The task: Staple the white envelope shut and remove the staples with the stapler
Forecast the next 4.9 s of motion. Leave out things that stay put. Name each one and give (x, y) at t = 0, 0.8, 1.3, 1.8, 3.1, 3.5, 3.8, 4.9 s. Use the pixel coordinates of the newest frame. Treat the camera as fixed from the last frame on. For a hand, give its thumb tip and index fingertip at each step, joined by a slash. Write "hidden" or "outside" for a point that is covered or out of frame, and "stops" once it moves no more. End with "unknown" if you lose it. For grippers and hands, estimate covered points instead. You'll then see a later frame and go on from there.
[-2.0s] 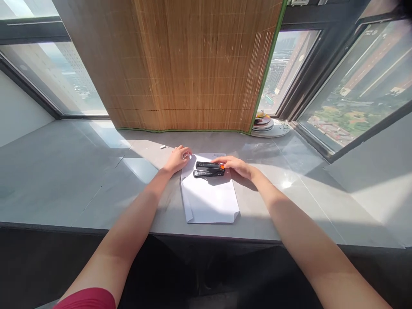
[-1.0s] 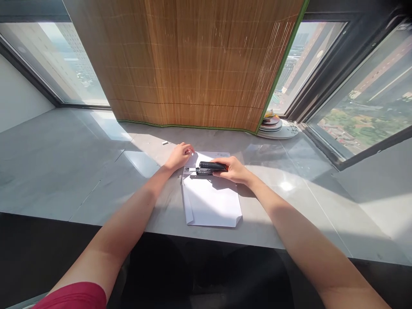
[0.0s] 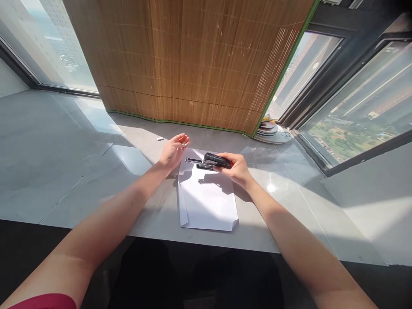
black stapler with orange button: (214, 162) (207, 173) (208, 173) (208, 173) (208, 174) (216, 160) (216, 161) (223, 159)
small silver staple strip: (160, 138) (160, 138) (160, 138) (160, 138) (192, 140) (204, 150) (203, 157) hidden
small silver staple strip: (183, 146) (203, 153) (231, 150) (247, 149) stops
left hand: (187, 146)/(187, 137) (205, 157)/(200, 146) (207, 161)/(202, 148) (160, 138)/(160, 136) (191, 142)/(194, 141) (204, 155)/(203, 148) (202, 159)/(204, 157) (203, 162)/(203, 160)
right hand: (214, 168)/(212, 159) (209, 169)/(201, 157) (209, 167)/(202, 155) (248, 152)/(247, 146) (210, 174)/(204, 166) (217, 163)/(214, 156) (217, 164)/(214, 157) (224, 163)/(221, 156)

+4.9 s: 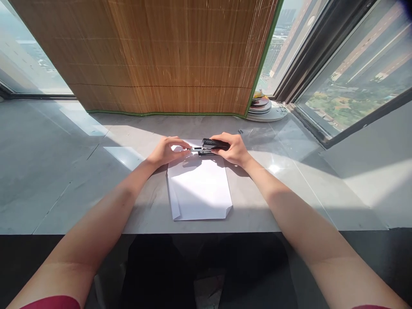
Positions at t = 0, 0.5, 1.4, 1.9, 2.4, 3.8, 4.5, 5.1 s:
black stapler with orange button: (213, 147) (203, 161) (210, 149) (201, 172) stops
white envelope: (199, 182) (199, 182) (202, 185) (199, 191) stops
left hand: (191, 152)/(191, 150) (197, 167)/(195, 153) (184, 149)/(185, 145) (189, 148)/(193, 148) (197, 148)/(199, 147) (200, 148)/(199, 152) (134, 136)/(135, 139) (149, 132)/(154, 130)
right hand: (213, 150)/(209, 143) (201, 164)/(195, 156) (210, 151)/(202, 143) (208, 148)/(206, 146) (204, 146)/(207, 145) (201, 147)/(205, 146) (207, 147)/(210, 148) (201, 148)/(202, 147)

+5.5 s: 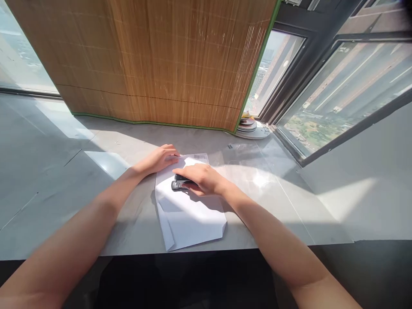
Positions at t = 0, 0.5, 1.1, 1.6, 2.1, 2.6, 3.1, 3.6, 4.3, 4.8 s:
black stapler with orange button: (185, 183) (217, 154) (213, 155) (212, 157) (211, 159) (211, 161) (218, 149) (217, 150) (182, 177) (182, 177)
left hand: (177, 159)/(178, 159) (173, 154)/(174, 155) (174, 156)/(176, 156) (174, 156)/(177, 157) (174, 156)/(177, 156) (174, 156)/(176, 156) (175, 156)/(177, 156) (166, 137)/(161, 150) (161, 136)/(154, 147) (116, 173)/(111, 166)
right hand: (184, 183)/(172, 175) (218, 154)/(211, 145) (206, 150)/(204, 150) (205, 151)/(202, 153) (204, 153)/(201, 155) (202, 157)/(201, 159) (217, 153)/(215, 142) (217, 153)/(221, 151) (209, 150)/(215, 160) (204, 154)/(210, 163)

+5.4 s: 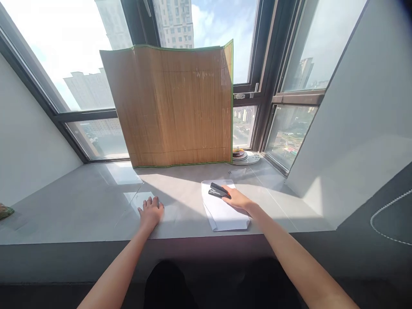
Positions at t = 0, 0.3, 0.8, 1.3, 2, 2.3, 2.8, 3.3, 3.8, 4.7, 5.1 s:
black stapler with orange button: (219, 191) (231, 191) stops
white envelope: (225, 207) (237, 207) (236, 204) (236, 204) (236, 204) (236, 204) (238, 208) (224, 210) (172, 216) (157, 211) (157, 211)
left hand: (159, 204)/(157, 198) (160, 203)/(157, 198) (159, 203)/(157, 198) (159, 203)/(157, 199) (159, 203)/(157, 199) (159, 202)/(156, 198) (160, 204)/(157, 199) (157, 206)/(156, 199) (136, 208)/(132, 203) stops
right hand: (224, 199)/(219, 190) (237, 194)/(233, 186) (256, 194)/(255, 202) (256, 195)/(255, 202) (256, 195)/(255, 202) (257, 190)/(258, 196) (229, 178)/(229, 173) (215, 181)/(214, 176) (174, 185)/(175, 179) (235, 183)/(239, 185) (252, 188)/(255, 191)

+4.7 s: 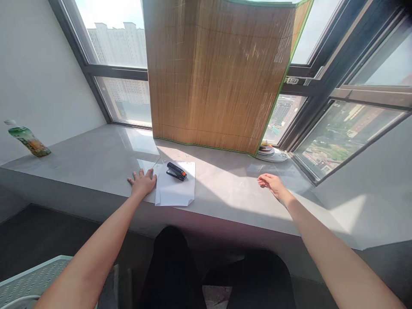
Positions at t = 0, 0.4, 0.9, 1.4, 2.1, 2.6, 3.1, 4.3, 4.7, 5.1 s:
black stapler with orange button: (176, 172) (176, 172) (176, 172) (176, 172) (176, 172) (221, 179) (224, 179) (223, 179) (222, 174) (221, 174)
white envelope: (175, 184) (175, 184) (175, 184) (175, 184) (214, 192) (215, 192) (219, 192) stops
left hand: (154, 175)/(151, 170) (154, 174)/(151, 170) (153, 175)/(150, 170) (171, 180)/(166, 169) (208, 186)/(201, 174) stops
right hand: (258, 176)/(260, 179) (275, 186)/(277, 189) (277, 186)/(277, 189) (275, 185)/(277, 189) (264, 184)/(263, 188) (219, 180)/(217, 176) (228, 175)/(223, 174) (221, 182)/(220, 176) (224, 177)/(220, 176) (222, 179)/(218, 179)

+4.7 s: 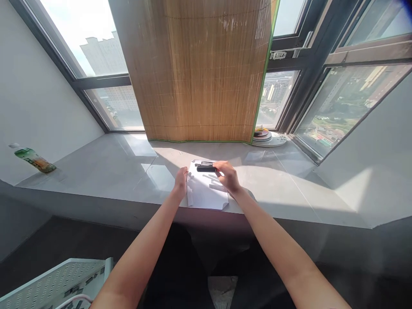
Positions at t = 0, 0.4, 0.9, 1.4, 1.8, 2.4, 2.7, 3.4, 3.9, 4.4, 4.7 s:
black stapler with orange button: (207, 167) (205, 167) (216, 165) (213, 168) stops
right hand: (215, 170)/(212, 169) (213, 171)/(209, 173) (219, 170)/(222, 167) (217, 173)/(219, 170) (214, 172)/(217, 168) (202, 184)/(199, 186) (209, 174)/(208, 178) (244, 156)/(243, 156) (245, 157)/(243, 154) (239, 151)/(237, 151) (212, 171)/(212, 166)

